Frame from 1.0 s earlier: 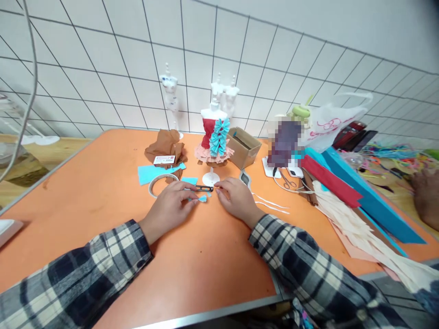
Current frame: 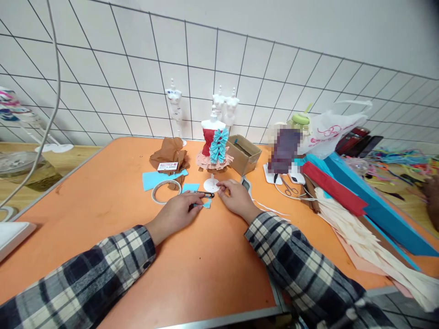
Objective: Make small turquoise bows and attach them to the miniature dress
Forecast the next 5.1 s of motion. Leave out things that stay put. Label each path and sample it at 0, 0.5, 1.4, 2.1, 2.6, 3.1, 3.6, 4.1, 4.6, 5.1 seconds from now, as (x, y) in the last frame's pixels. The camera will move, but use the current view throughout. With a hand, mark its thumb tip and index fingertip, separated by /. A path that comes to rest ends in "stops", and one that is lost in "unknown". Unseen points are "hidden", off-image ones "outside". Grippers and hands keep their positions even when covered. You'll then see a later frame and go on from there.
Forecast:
small turquoise paper bow: (207, 204) (205, 204) (208, 199) (209, 202) (209, 212) (212, 230) (211, 230) (207, 213) (203, 197) (211, 206)
left hand: (200, 206)/(204, 208) (198, 206)/(202, 208) (203, 203)/(204, 205) (203, 206)/(206, 206) (200, 210)/(206, 213) (199, 226)/(210, 230) (200, 226)/(210, 231) (205, 222)/(204, 225) (199, 203)/(200, 205) (202, 209)/(205, 209)
right hand: (219, 192)/(217, 189) (219, 198)/(217, 198) (203, 206)/(205, 210) (205, 205)/(209, 210) (207, 215)/(203, 219) (208, 224)/(211, 228) (209, 223)/(210, 226) (211, 221)/(217, 223) (209, 212)/(206, 214) (208, 214)/(209, 217)

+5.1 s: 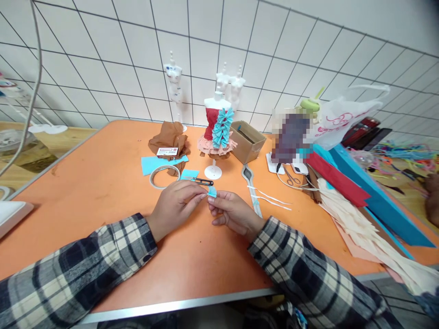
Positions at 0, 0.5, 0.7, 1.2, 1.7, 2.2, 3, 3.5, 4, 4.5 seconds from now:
small turquoise paper bow: (212, 192) (214, 220) (214, 223) (213, 208) (211, 208) (210, 206) hidden hidden (209, 196) (207, 192)
left hand: (202, 194)/(205, 195) (204, 218)/(208, 223) (206, 221)/(211, 227) (203, 207)/(207, 210) (204, 209)/(207, 213) (204, 206)/(206, 207) (204, 206)/(204, 212) (205, 206)/(207, 211) (209, 197)/(210, 198) (202, 188)/(199, 195)
right hand: (208, 199)/(209, 203) (210, 220)/(211, 219) (212, 212)/(213, 212) (209, 202)/(211, 209) (209, 206)/(212, 208) (210, 205)/(210, 205) (215, 207)/(206, 208) (209, 212)/(203, 208) (216, 197)/(216, 197) (214, 198)/(212, 192)

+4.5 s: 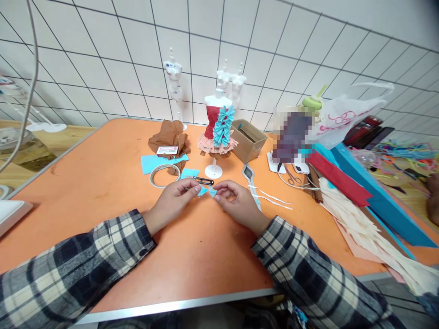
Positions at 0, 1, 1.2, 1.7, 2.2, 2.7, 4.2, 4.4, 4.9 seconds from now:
small turquoise paper bow: (207, 191) (205, 197) (210, 202) (208, 200) (201, 186) (199, 187) (198, 183) (200, 185) (196, 184)
black thread snips: (202, 181) (202, 181) (202, 181) (202, 181) (199, 175) (217, 168) (208, 190) stops
turquoise paper square: (190, 174) (190, 174) (190, 174) (190, 174) (190, 174) (208, 167) (187, 174) stops
left hand: (202, 187)/(199, 195) (210, 198)/(211, 202) (211, 204)/(212, 206) (208, 199)/(209, 204) (204, 185)/(202, 191) (203, 186)/(202, 191) (201, 186)/(197, 194) stops
right hand: (214, 197)/(213, 192) (213, 201)/(211, 192) (208, 208)/(207, 196) (218, 191)/(216, 186) (206, 182)/(201, 179) (224, 180)/(218, 172) (210, 196)/(211, 201) stops

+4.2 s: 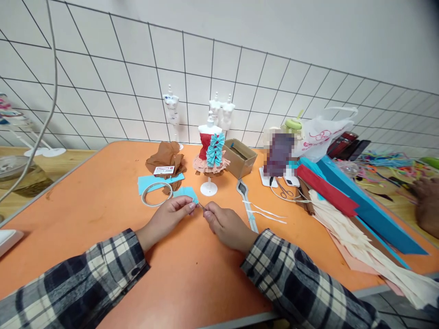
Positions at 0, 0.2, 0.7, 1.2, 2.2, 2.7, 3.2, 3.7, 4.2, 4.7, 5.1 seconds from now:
small turquoise paper bow: (195, 202) (196, 203) (193, 202) (200, 209) (199, 215) (199, 214) (197, 204) (203, 214) (201, 212) (205, 208) (211, 205)
black thread snips: (204, 208) (203, 210) (203, 209) (204, 213) hidden hidden (214, 209) (218, 202) (222, 193) stops
left hand: (197, 205)/(193, 213) (198, 206)/(198, 213) (195, 204)/(196, 211) (199, 211)/(198, 220) (202, 217)/(197, 227) (202, 217)/(197, 228) (201, 211)/(203, 205) (206, 217)/(208, 202) (200, 208)/(199, 213) (204, 213)/(202, 216) (206, 211)/(208, 215)
right hand: (206, 214)/(207, 219) (204, 217)/(206, 220) (205, 217)/(208, 221) (203, 217)/(206, 223) (201, 220)/(205, 229) (202, 219)/(206, 227) (215, 213)/(219, 210) (206, 212)/(206, 213) (205, 215)/(206, 205) (205, 214)/(208, 200) (210, 209)/(211, 209)

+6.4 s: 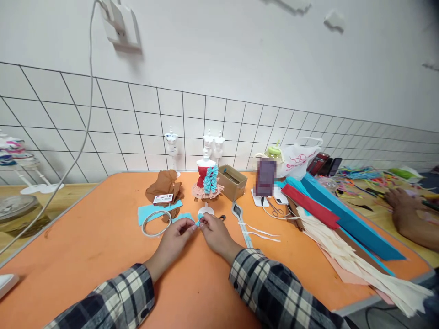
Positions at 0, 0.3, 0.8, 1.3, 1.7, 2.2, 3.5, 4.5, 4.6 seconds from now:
small turquoise paper bow: (200, 220) (207, 227) (202, 231) (203, 231) (200, 234) (201, 237) (202, 258) stops
tiny turquoise paper strip: hidden hidden hidden hidden hidden hidden (202, 232) (205, 244) (205, 245)
left hand: (198, 226)/(196, 231) (200, 227)/(200, 229) (201, 231)/(200, 238) (200, 231)/(198, 236) (200, 233)/(197, 235) (201, 234)/(197, 238) (197, 230)/(195, 233) (200, 233)/(198, 238) (200, 233)/(198, 238)
right hand: (203, 226)/(202, 228) (210, 230)/(209, 232) (206, 233)/(204, 235) (202, 239)/(205, 238) (200, 241)/(203, 242) (202, 236)/(204, 237) (209, 234)/(205, 231) (199, 238)/(198, 230) (199, 238)/(198, 230)

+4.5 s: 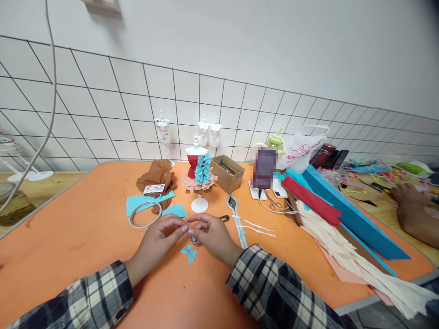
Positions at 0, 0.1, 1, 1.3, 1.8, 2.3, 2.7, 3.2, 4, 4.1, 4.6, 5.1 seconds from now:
small turquoise paper bow: (189, 252) (189, 252) (191, 254) (190, 253) (192, 244) (189, 253) (186, 228) (193, 223) stops
tiny turquoise paper strip: (193, 239) (193, 239) (201, 223) (202, 222) (205, 222) (204, 221) (202, 224) (198, 242) (203, 241) (204, 242) (202, 244) hidden
left hand: (189, 227)/(187, 231) (188, 227)/(187, 231) (190, 248)/(187, 252) (188, 243)/(191, 243) (187, 237)/(191, 239) (189, 242)/(194, 246) (184, 225)/(183, 230) (189, 222)/(188, 225) (190, 228)/(190, 230) (191, 230)/(191, 230) (193, 229)/(189, 222) (194, 228)/(193, 221)
right hand: (185, 232)/(187, 223) (186, 232)/(187, 223) (198, 225)/(199, 223) (201, 222)/(200, 221) (200, 222)/(204, 220) (201, 220)/(204, 222) (199, 225)/(202, 225) (191, 232)/(195, 234) (191, 230)/(197, 231) (191, 231)/(198, 231) (190, 234)/(196, 233) (192, 230)/(198, 232)

